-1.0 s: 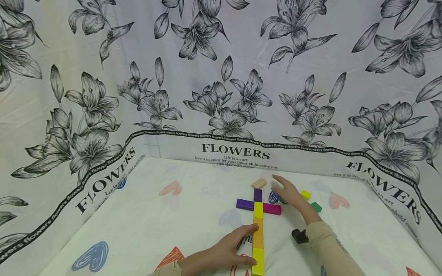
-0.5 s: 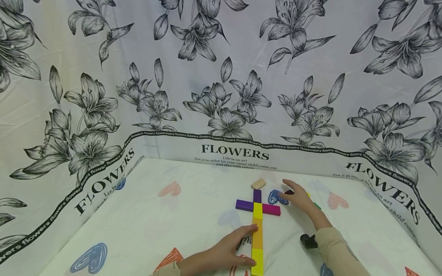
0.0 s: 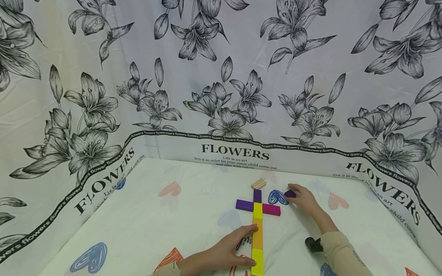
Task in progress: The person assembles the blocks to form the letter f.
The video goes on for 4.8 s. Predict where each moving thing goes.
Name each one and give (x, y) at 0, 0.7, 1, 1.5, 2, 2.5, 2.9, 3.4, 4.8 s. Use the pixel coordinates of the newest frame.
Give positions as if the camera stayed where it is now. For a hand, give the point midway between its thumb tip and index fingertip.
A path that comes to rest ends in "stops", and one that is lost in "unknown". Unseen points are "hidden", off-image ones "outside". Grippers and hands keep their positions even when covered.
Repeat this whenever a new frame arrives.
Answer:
small purple block: (290, 194) (290, 193) (288, 190) (281, 185) (276, 182) (273, 180) stops
right hand: (284, 193) (288, 193) (286, 190) (279, 185) (274, 181) (270, 180) stops

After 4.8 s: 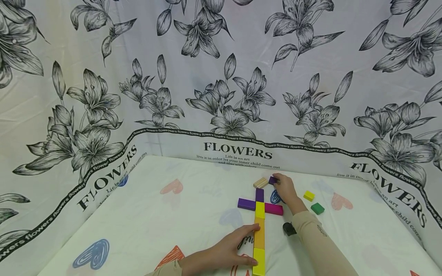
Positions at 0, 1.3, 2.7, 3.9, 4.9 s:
small yellow block: (309, 196) (309, 196) (309, 195) (307, 192) (286, 181)
right hand: (270, 180) (275, 177) (309, 197) (308, 193) (286, 182)

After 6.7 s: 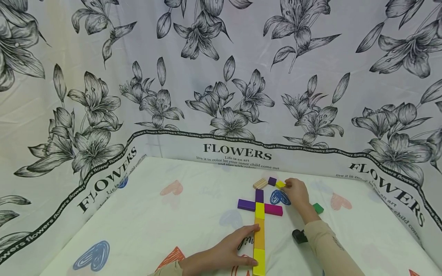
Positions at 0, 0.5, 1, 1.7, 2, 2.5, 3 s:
small green block: (318, 209) hidden hidden (317, 208) (317, 208) (304, 199) (290, 193)
right hand: (280, 186) (289, 187) (303, 196) (313, 208) (315, 209) (302, 201) (287, 194)

